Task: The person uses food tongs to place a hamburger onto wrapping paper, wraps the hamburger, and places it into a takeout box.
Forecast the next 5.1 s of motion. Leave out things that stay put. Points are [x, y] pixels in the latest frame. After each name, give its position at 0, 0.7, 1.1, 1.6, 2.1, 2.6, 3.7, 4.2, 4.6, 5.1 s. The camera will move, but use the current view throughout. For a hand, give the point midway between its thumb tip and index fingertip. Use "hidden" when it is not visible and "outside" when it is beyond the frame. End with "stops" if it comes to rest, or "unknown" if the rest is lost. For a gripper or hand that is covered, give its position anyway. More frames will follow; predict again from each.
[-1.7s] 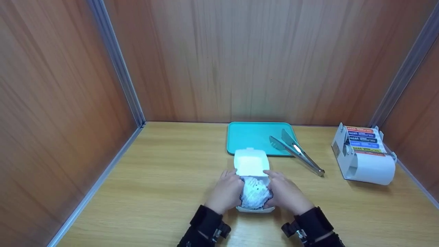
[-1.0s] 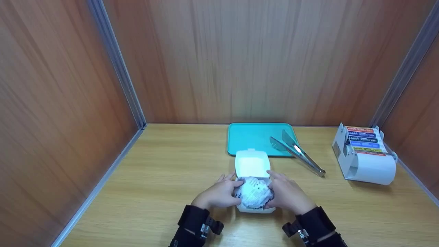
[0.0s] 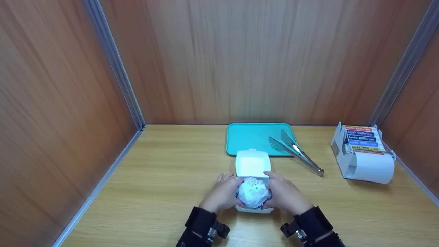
red and white takeout box: [253, 182] [254, 182] [254, 180] [254, 180] [254, 180] [254, 179] [255, 178] [257, 179] [261, 186] [260, 190]
paper-wrapped hamburger: [253, 193] [254, 193] [254, 191] [254, 191] [254, 190] [254, 191] [255, 191] [258, 192] [262, 194] [261, 198]
left hand: [242, 194] [240, 191] [237, 195] [236, 195] [237, 196] [231, 167] [233, 172] [234, 172] [240, 178] [235, 180]
right hand: [262, 205] [264, 205] [269, 201] [271, 198] [270, 196] [268, 169] [268, 166] [272, 159] [274, 165] [273, 177]

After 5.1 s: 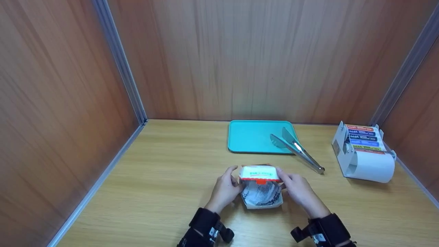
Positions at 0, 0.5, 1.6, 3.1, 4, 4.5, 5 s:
left hand: [236, 176] [229, 169] [244, 180] [245, 188] [244, 185] [249, 194] [248, 190]
right hand: [274, 173] [274, 176] [268, 179] [269, 186] [272, 187] [269, 190] [265, 188]

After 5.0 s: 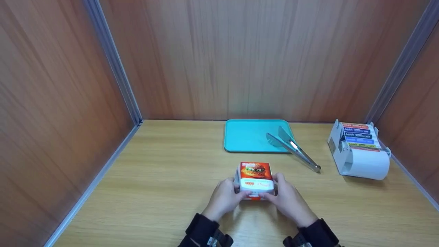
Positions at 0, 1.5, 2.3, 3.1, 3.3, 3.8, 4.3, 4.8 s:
red and white takeout box: [255, 180] [250, 176] stops
left hand: [244, 190] [239, 182] [236, 175] stops

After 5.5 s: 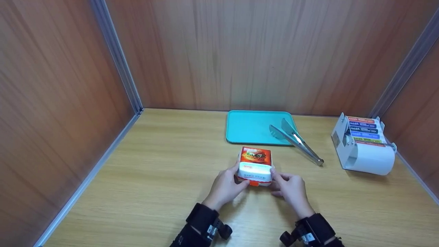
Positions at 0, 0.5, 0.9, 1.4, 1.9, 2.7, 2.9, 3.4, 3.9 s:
right hand: [269, 172] [265, 172] [263, 178] [260, 178] [263, 172] [267, 170] stops

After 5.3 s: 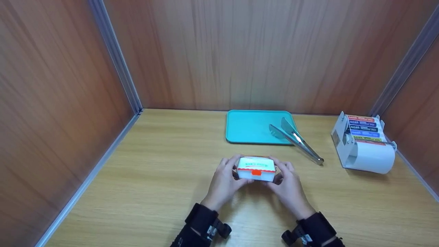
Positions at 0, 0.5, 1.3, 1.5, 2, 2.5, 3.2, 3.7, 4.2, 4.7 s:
left hand: [244, 168] [244, 168] [244, 168] [245, 167] [244, 166] [242, 159] stops
right hand: [263, 169] [263, 169] [254, 165] [253, 164] [253, 161] [253, 161] [253, 159] [253, 157] [252, 159] [252, 165]

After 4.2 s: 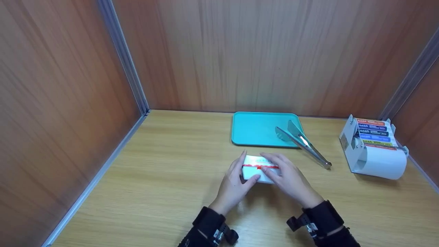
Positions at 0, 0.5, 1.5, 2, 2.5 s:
left hand: [249, 162] [247, 161] [252, 167] [256, 169] [248, 170]

